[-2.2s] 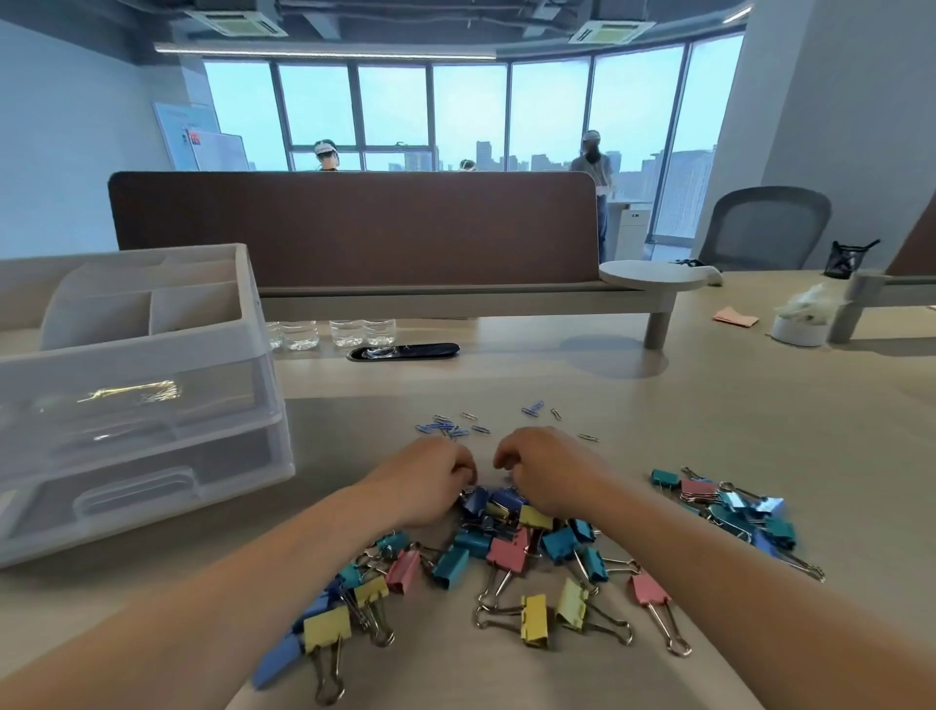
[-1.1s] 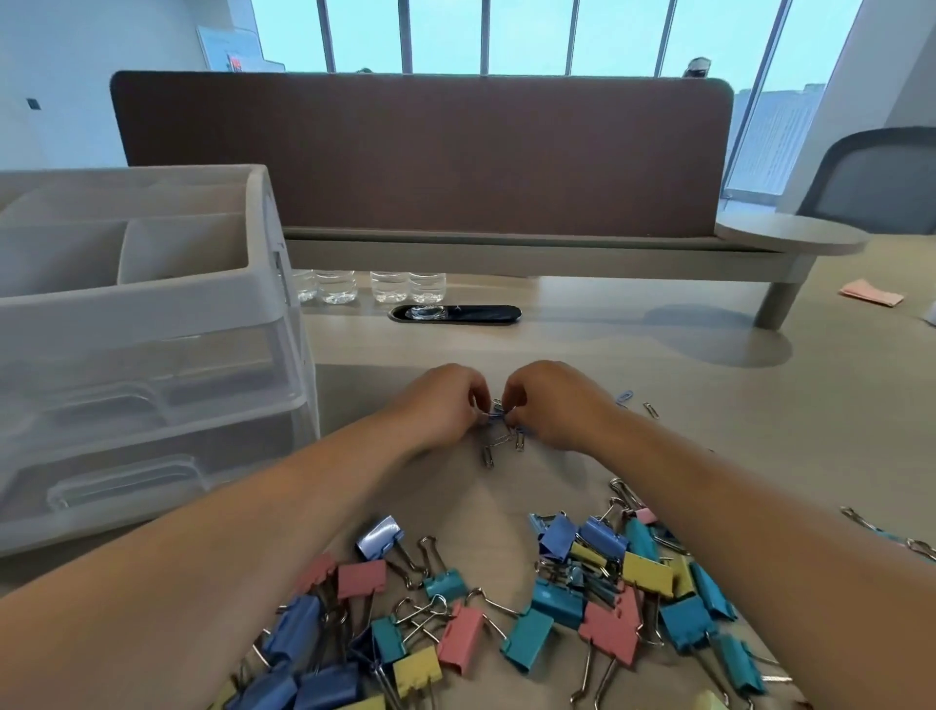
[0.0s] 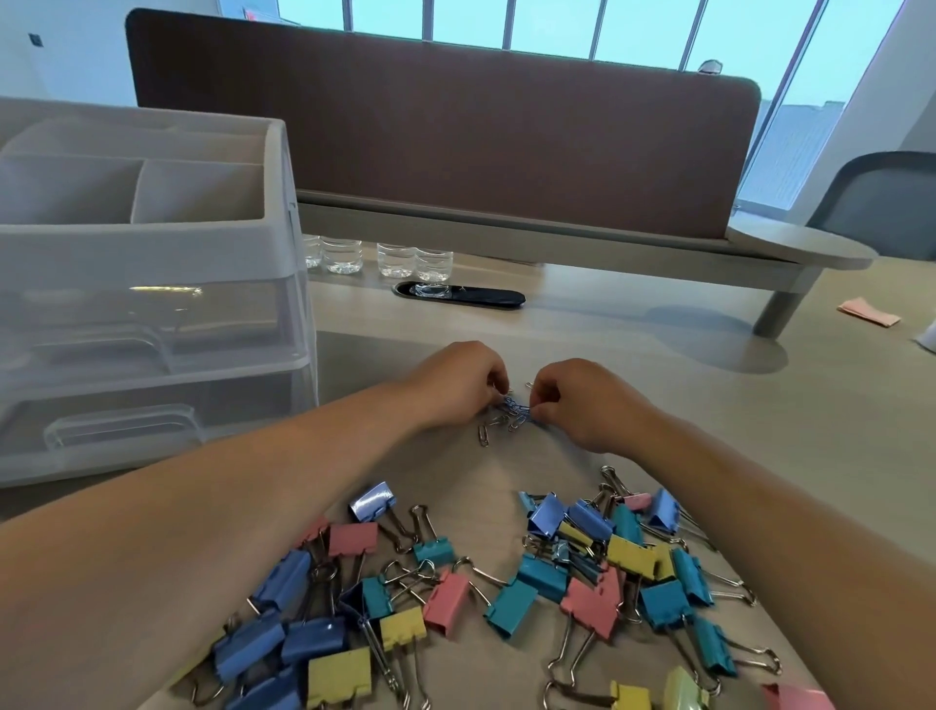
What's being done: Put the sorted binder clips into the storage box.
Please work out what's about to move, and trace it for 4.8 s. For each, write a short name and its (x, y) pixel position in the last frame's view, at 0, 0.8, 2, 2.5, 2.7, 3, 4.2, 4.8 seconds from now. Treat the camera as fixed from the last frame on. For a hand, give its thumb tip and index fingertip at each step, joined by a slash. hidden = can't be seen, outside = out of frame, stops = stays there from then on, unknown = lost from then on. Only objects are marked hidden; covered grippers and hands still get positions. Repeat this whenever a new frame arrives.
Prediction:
bunch of pale paper clips: (494, 425) (494, 425) (494, 425) (501, 413) (504, 411) (506, 406) (507, 414) (506, 422)
bunch of blue paper clips: (516, 408) (519, 411) (563, 412) hidden hidden hidden hidden hidden
left hand: (498, 393)/(504, 387) (498, 389)/(498, 388) (504, 395)/(511, 384) (490, 432)/(492, 386) (498, 418)/(494, 366) (501, 415)/(497, 375) (506, 408)/(505, 403) (498, 407)/(508, 403)
right hand: (531, 409)/(532, 412) (538, 408)/(537, 412) (575, 391)/(569, 394) (521, 403)/(513, 398) (521, 394)/(513, 391) (515, 424)/(522, 394) (518, 407)/(516, 405) (530, 408)/(531, 418)

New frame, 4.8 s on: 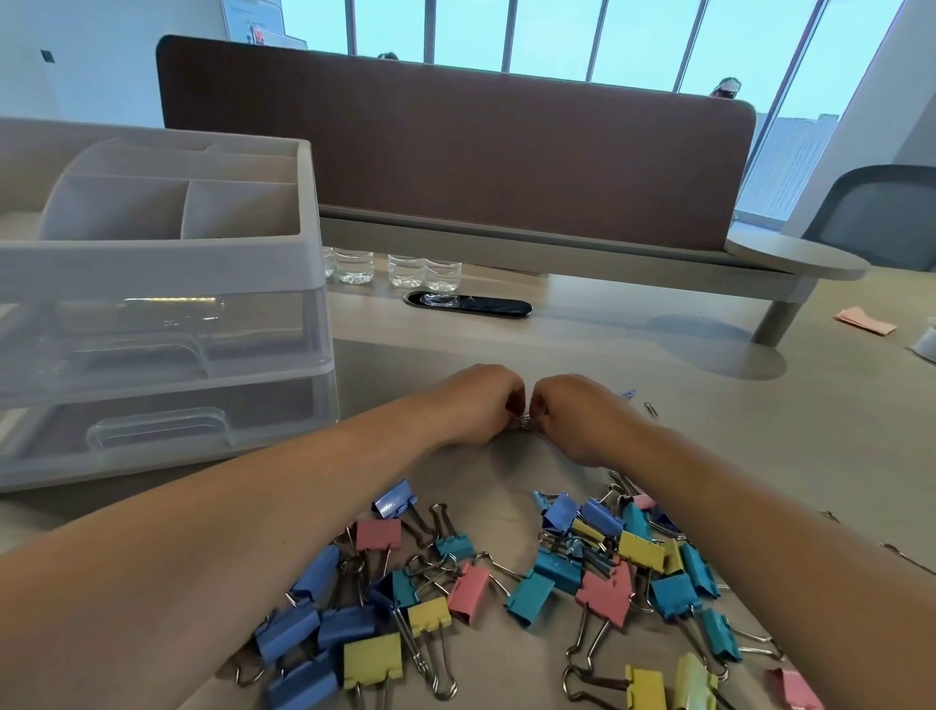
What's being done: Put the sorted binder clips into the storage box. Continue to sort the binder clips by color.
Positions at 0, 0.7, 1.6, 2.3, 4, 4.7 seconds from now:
bunch of pale paper clips: (524, 423) (519, 415) (513, 407) (526, 408) (237, 197) hidden
left hand: (510, 411)/(519, 407) (501, 404)/(507, 404) (502, 398)/(495, 395) (501, 398)/(494, 402) (196, 164)/(222, 189) (425, 231)/(427, 258)
right hand: (541, 412)/(541, 421) (532, 409)/(520, 398) (528, 408)/(535, 412) (550, 396)/(552, 404) (258, 189)/(250, 195) (474, 246)/(465, 268)

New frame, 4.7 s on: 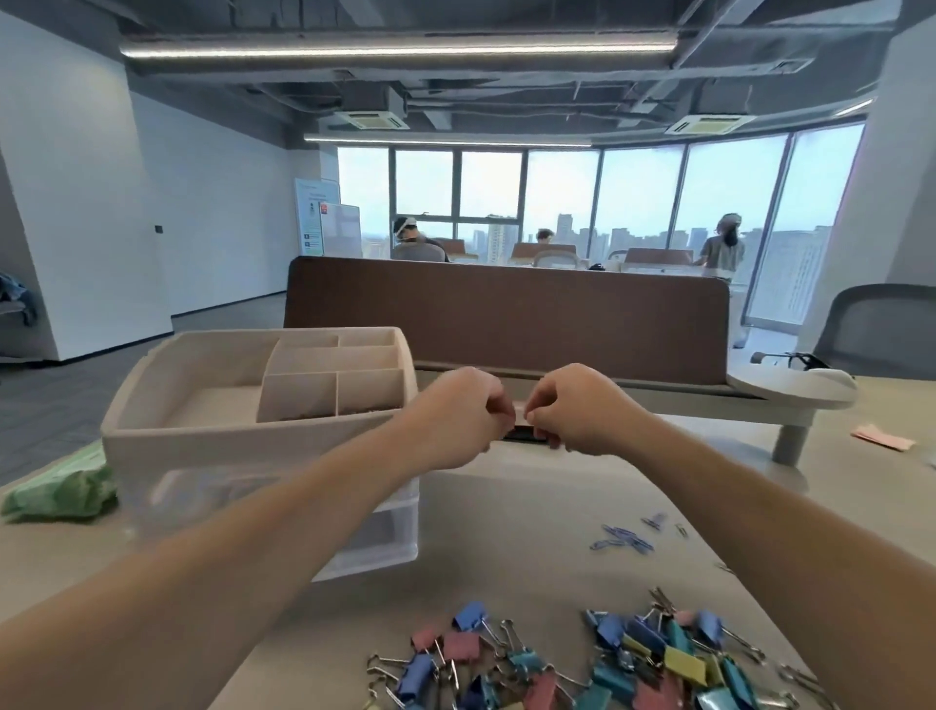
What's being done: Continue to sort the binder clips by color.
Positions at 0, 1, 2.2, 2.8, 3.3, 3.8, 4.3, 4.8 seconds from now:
left hand: (508, 411)/(509, 428) (618, 545)/(620, 515) (610, 542)/(620, 527) (632, 546)/(620, 529) (616, 538)/(612, 536) (612, 540)/(614, 538) (601, 544)/(605, 541) (606, 552)/(607, 545)
right hand: (537, 413)/(531, 429) (685, 520)/(670, 507) (642, 541)/(632, 532) (641, 540)/(638, 541) (650, 545)/(651, 551) (649, 549)/(646, 551) (645, 546)/(643, 545) (641, 547)/(637, 547)

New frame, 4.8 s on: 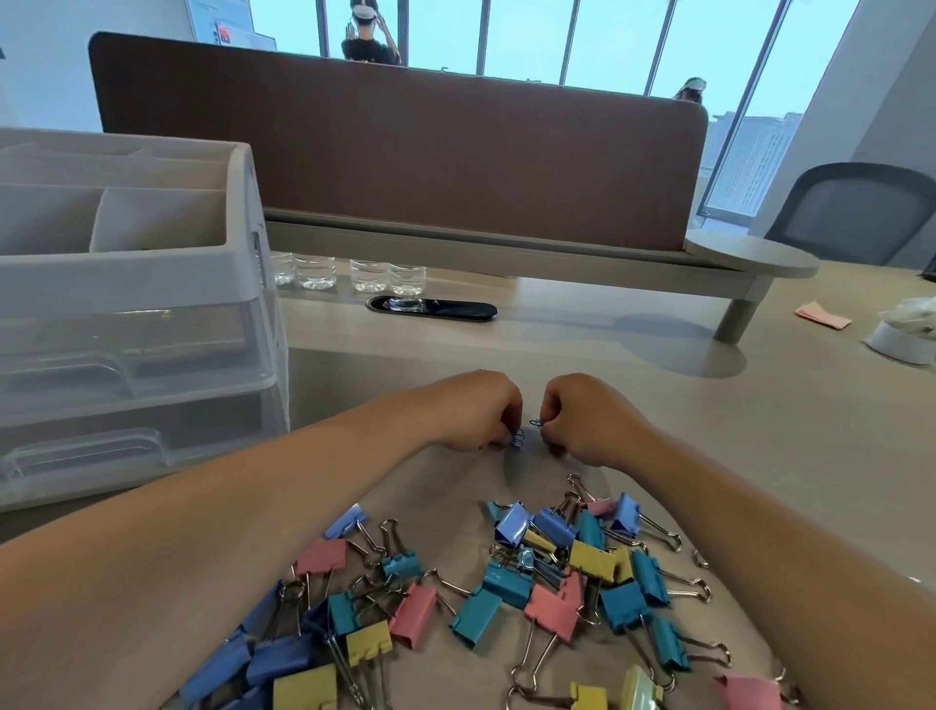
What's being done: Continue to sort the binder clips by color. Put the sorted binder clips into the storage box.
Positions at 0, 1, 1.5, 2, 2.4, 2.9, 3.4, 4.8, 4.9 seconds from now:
bunch of blue paper clips: (525, 430) (257, 275) outside hidden hidden hidden hidden hidden hidden
small pale paper clip: (653, 446) (653, 446) (653, 446) (653, 446) (653, 446) (653, 446) (653, 446) (619, 436) (616, 434)
left hand: (510, 432)/(514, 425) (230, 292)/(225, 309) outside outside outside (109, 195)/(124, 217) (536, 364)/(536, 377) (595, 422)/(597, 427) (587, 426)/(593, 426)
right hand: (551, 426)/(546, 426) (299, 279)/(302, 273) (37, 188)/(13, 188) (34, 184)/(12, 196) (68, 185)/outside (185, 190)/(140, 210) (592, 363)/(576, 374) (638, 438)/(647, 451) (624, 434)/(629, 443)

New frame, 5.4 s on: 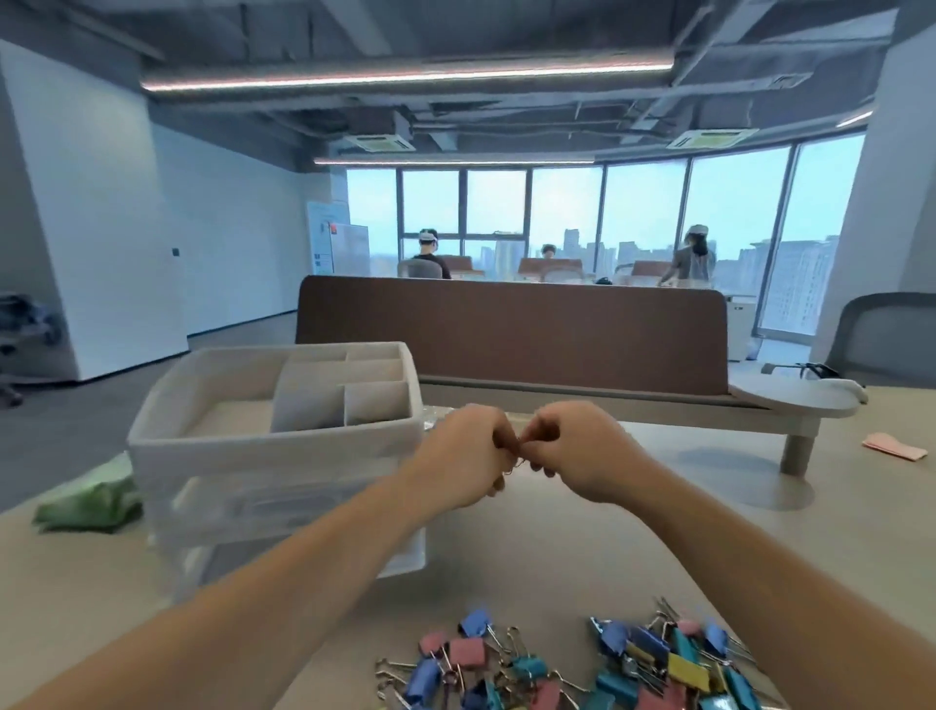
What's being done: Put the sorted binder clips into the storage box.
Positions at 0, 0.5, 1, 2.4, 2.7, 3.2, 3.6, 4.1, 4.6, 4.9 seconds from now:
small pale paper clip: (519, 451) (360, 385) hidden hidden hidden hidden hidden hidden hidden hidden
bunch of multicolored binder clips: (668, 666) (668, 666) (668, 666) (647, 614) (636, 592) (640, 567) (650, 584) (639, 581) (621, 557) (609, 544)
left hand: (498, 451)/(511, 468) (351, 380)/(367, 388) (380, 395)/(388, 403) (633, 628)/(617, 592) (617, 586)/(602, 585) (593, 538)/(592, 535) (596, 551)/(605, 544) (607, 596)/(596, 547) (602, 570)/(587, 559) (574, 538)/(570, 548)
right hand: (518, 443)/(522, 457) (385, 385)/(365, 391) (403, 398)/(399, 415) (626, 653)/(629, 567) (612, 604)/(619, 564) (663, 532)/(663, 536) (663, 491)/(654, 525) (661, 643)/(666, 554) (643, 569)/(645, 543) (649, 534)/(655, 530)

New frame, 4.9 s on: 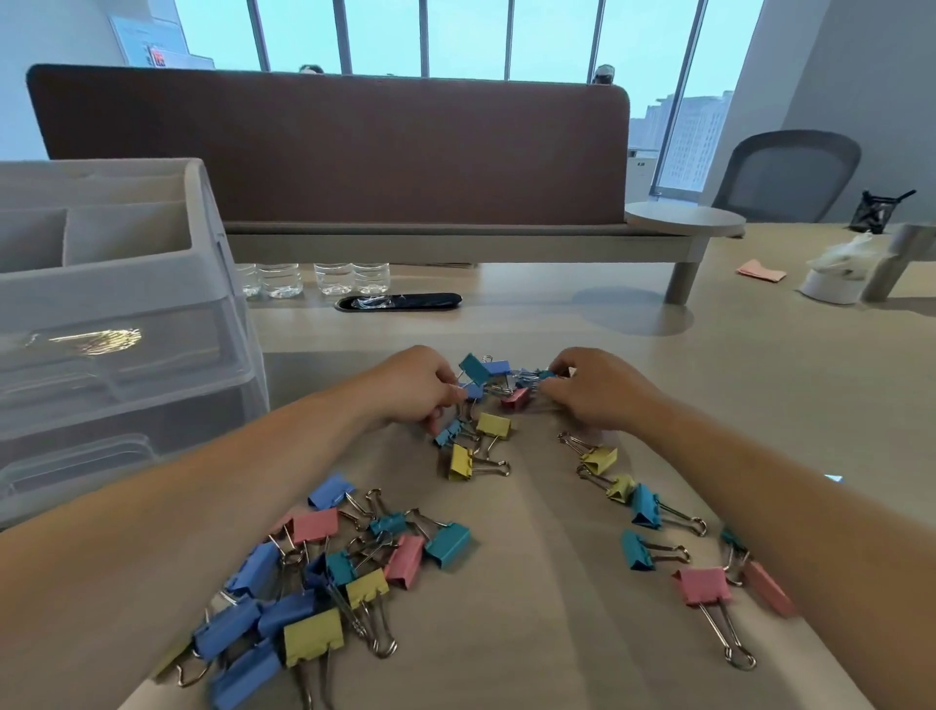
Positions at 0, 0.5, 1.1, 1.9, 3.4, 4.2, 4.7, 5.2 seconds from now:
bunch of multicolored binder clips: (497, 392) (491, 385) (516, 390) (588, 400) stops
bunch of mostly teal binder clips: (747, 540) (747, 540) (747, 540) (747, 540) (695, 467) (681, 422) (689, 432) (689, 432)
left hand: (459, 392)/(455, 403) (444, 376)/(442, 394) (454, 395)/(466, 380) (532, 412)/(539, 394) (609, 441)/(603, 435) (645, 464)/(649, 421) (638, 454)/(618, 429) (700, 580)/(699, 539)
right hand: (540, 377)/(547, 372) (502, 391)/(524, 361) (538, 403)/(543, 394) (614, 502)/(596, 440) (692, 467)/(696, 443) (703, 378)/(698, 382) (748, 483)/(761, 463) (740, 553)/(770, 529)

